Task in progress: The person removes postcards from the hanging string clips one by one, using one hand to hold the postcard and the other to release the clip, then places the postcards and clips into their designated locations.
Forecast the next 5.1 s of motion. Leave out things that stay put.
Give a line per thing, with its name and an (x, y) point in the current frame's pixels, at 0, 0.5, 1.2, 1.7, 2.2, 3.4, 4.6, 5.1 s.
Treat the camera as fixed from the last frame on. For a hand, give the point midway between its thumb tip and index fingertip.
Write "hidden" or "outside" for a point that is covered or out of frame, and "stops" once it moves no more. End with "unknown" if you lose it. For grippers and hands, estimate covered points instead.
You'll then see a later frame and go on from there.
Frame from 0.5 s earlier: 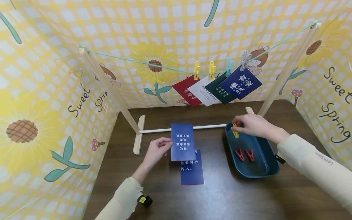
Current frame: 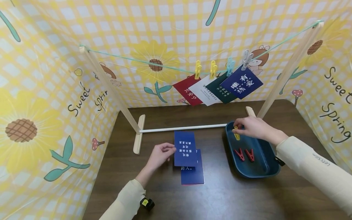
blue postcard with white text: (185, 149) (187, 155) (191, 163) (191, 165) stops
yellow clothespin: (237, 134) (238, 136) (238, 138) (237, 140) (236, 140) stops
left hand: (170, 148) (173, 154) (176, 161) (176, 164) (175, 165) (175, 164) (172, 161) (175, 148)
right hand: (227, 130) (227, 131) (227, 134) (227, 134) (227, 135) (226, 137) (228, 136) (226, 132)

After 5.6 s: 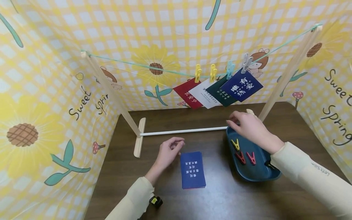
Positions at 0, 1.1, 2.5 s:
left hand: (178, 141) (174, 114) (181, 101)
right hand: (221, 121) (203, 102) (192, 70)

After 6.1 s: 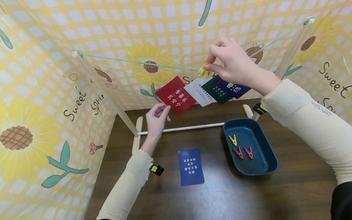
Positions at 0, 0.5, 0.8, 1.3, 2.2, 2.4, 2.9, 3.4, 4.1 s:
red postcard with white text: (175, 95) (173, 98) (173, 100) (175, 104) (179, 112) (181, 114) (183, 119) (183, 123) (184, 131)
yellow clothespin: (202, 70) (205, 77) (208, 80) (211, 87) (219, 95) (221, 98) (224, 105) (227, 111) (231, 120)
left hand: (164, 106) (161, 109) (161, 111) (163, 114) (166, 122) (167, 123) (169, 127) (168, 129) (169, 135)
right hand: (202, 67) (204, 74) (206, 78) (208, 85) (216, 97) (217, 100) (218, 105) (219, 110) (222, 118)

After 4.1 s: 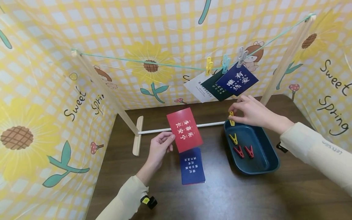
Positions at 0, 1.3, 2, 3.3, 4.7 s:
red postcard with white text: (185, 130) (186, 146) (189, 157) (192, 163) (192, 164)
yellow clothespin: (232, 119) (242, 127) (243, 133) (243, 136) (242, 138)
left hand: (169, 135) (171, 149) (174, 157) (175, 164) (175, 163)
right hand: (223, 117) (232, 125) (233, 131) (233, 132) (232, 135)

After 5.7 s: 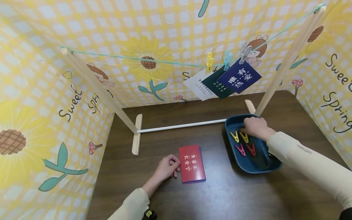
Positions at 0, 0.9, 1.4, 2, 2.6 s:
left hand: (174, 161) (173, 159) (174, 136) (182, 115) (187, 99)
right hand: (237, 131) (231, 128) (220, 123) (210, 97) (203, 60)

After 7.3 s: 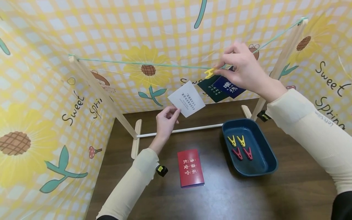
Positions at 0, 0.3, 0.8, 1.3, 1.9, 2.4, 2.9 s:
white postcard: (186, 99) (186, 101) (187, 104) (188, 110) (190, 114) (192, 119) (193, 124)
yellow clothespin: (210, 73) (213, 80) (218, 87) (221, 96) (223, 103) (226, 110) (230, 115)
left hand: (174, 111) (174, 112) (174, 115) (175, 119) (177, 123) (178, 127) (179, 131)
right hand: (211, 72) (212, 79) (217, 86) (219, 96) (218, 105) (220, 110) (223, 114)

